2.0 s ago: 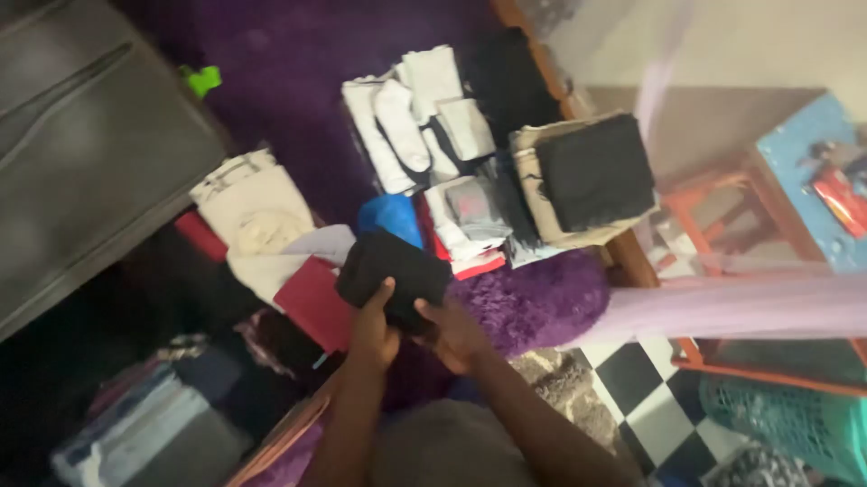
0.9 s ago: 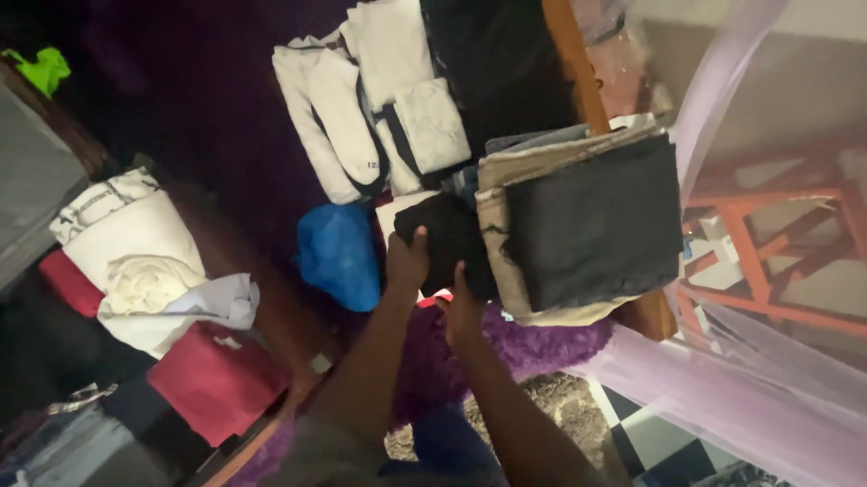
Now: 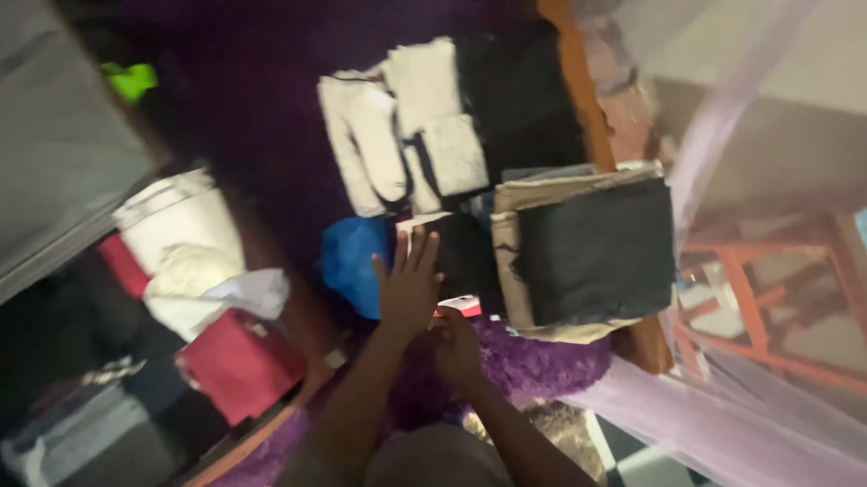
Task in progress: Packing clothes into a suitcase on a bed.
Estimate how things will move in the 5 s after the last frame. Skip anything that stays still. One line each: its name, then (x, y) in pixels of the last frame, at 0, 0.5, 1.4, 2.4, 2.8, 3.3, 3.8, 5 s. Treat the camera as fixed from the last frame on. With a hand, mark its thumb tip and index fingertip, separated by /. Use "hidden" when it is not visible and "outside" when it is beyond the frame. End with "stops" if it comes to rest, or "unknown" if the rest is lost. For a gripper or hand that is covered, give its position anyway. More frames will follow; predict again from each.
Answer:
folded maroon cloth: (241, 364) (241, 364) (241, 364) (74, 421) (99, 447) outside (262, 403) (405, 264)
left hand: (439, 276)/(432, 234) (226, 416)/(207, 397) outside outside/(10, 457) outside/(17, 476) outside (229, 427)/(237, 398) (383, 267)/(386, 254)
right hand: (436, 326)/(437, 307) (292, 385)/(297, 365) outside/(194, 472) outside outside outside (299, 415)/(307, 392) (472, 298)/(460, 300)

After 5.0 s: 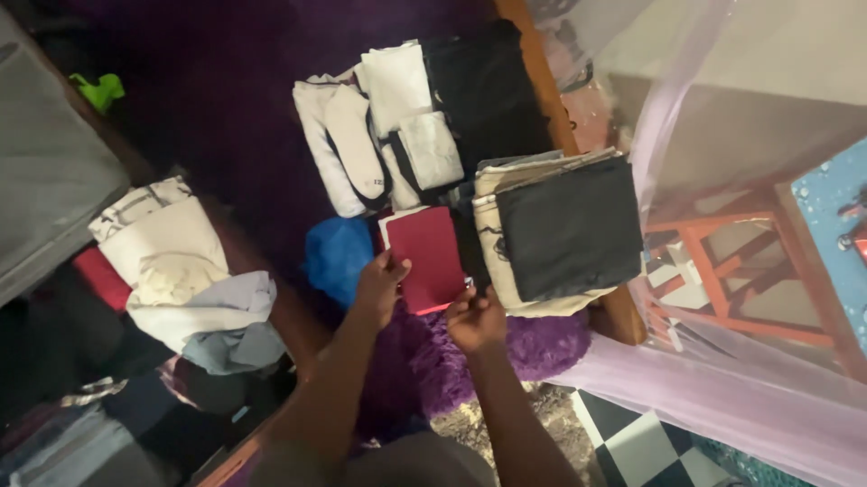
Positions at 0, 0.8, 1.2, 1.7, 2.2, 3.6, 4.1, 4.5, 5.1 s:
folded maroon cloth: (427, 258) (445, 246) (442, 249) (442, 221) stops
left hand: (409, 262)/(409, 250) (437, 253)/(419, 249) (424, 252)/(410, 245) (317, 356)/(304, 338) (185, 441)/(180, 425) outside outside outside/(15, 412) outside/(11, 408)
right hand: (496, 286)/(485, 289) (482, 281)/(468, 292) (457, 285)/(455, 295) (353, 342)/(351, 347) (298, 369)/(294, 371) (148, 475)/(154, 472) (40, 469)/(47, 469) (45, 447)/(53, 446) (50, 449)/(63, 447)

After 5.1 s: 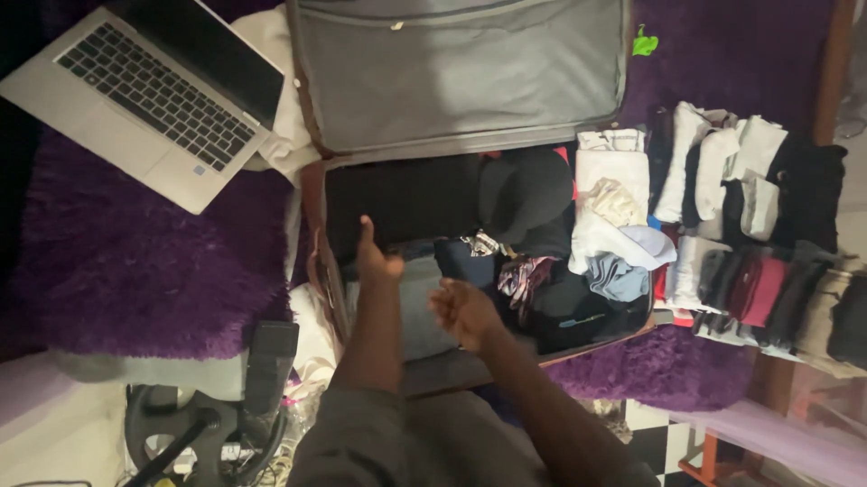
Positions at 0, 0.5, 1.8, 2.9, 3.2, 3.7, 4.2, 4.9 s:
large folded black garment: (402, 200) (371, 228) (422, 315) outside outside outside outside outside
left hand: (364, 220)/(376, 213) (373, 264)/(402, 222) (417, 311)/(355, 273) outside/(632, 486) outside outside outside outside
right hand: (453, 282)/(444, 284) (365, 276)/(384, 206) (449, 354)/(456, 315) outside outside outside outside outside

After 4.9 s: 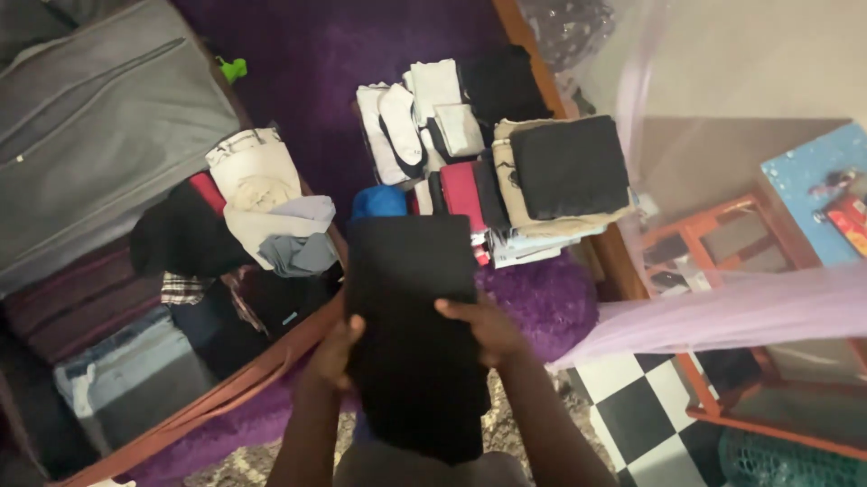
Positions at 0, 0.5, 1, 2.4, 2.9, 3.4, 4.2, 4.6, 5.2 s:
large folded black garment: (415, 331) (385, 275) (438, 191) (496, 98) (496, 101) (470, 78) stops
left hand: (368, 319)/(380, 302) (332, 249)/(351, 241) (370, 189)/(388, 190) (496, 116)/(478, 93) (487, 129)/(459, 123) (424, 201)/(409, 205) (242, 410)/(237, 397) (223, 448)/(221, 433) (136, 415)/(142, 406)
right hand: (443, 304)/(439, 288) (422, 289)/(407, 258) (487, 152)/(464, 152) (525, 112)/(533, 100) (523, 118)/(535, 81) (489, 147)/(479, 136) (299, 361)/(298, 348) (253, 385)/(253, 377) (173, 332)/(178, 331)

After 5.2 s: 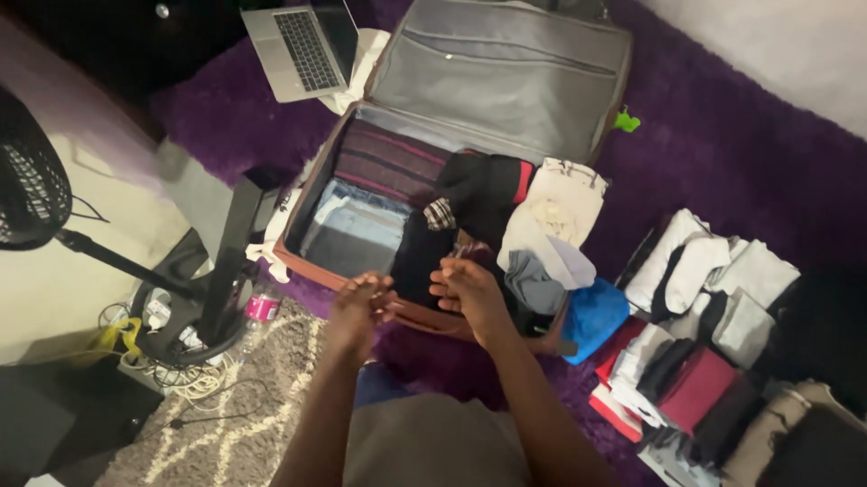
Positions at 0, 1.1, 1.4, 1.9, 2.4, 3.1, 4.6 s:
black baseball cap: (481, 189) (479, 156) (495, 171) (369, 157) (392, 214) (396, 167) (300, 120)
left hand: (371, 281)/(376, 277) (444, 158)/(452, 161) (413, 153)/(431, 163) (342, 153)/(367, 151) (388, 266)/(405, 247) (294, 196)/(304, 204) (203, 96)/(251, 98)
right hand: (450, 270)/(444, 264) (462, 232)/(465, 230) (517, 190)/(526, 188) (436, 174)/(423, 167) (411, 252)/(389, 244) (411, 201)/(425, 196) (322, 121)/(317, 114)

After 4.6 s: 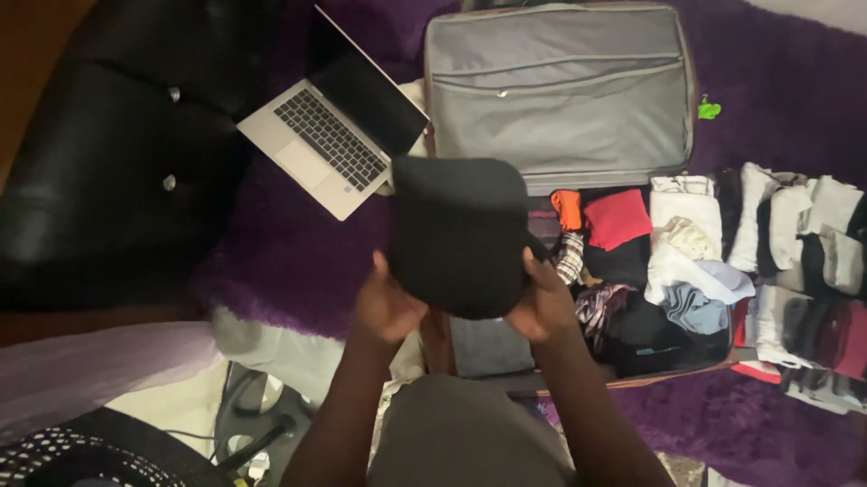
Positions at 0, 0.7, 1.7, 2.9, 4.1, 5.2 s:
black baseball cap: (461, 234) (381, 233) (259, 235) (259, 235) hidden hidden
folded bright red cloth: (618, 218) (618, 218) (618, 218) (598, 214) (647, 382) outside
left hand: (378, 258)/(421, 237) (345, 257)/(361, 249) (435, 249)/(444, 252) (512, 281)/(517, 281) (596, 381)/(602, 369) outside
right hand: (531, 251)/(500, 233) (450, 252)/(431, 260) (501, 268)/(490, 269) (602, 218)/(593, 229) (656, 382)/(651, 354) outside

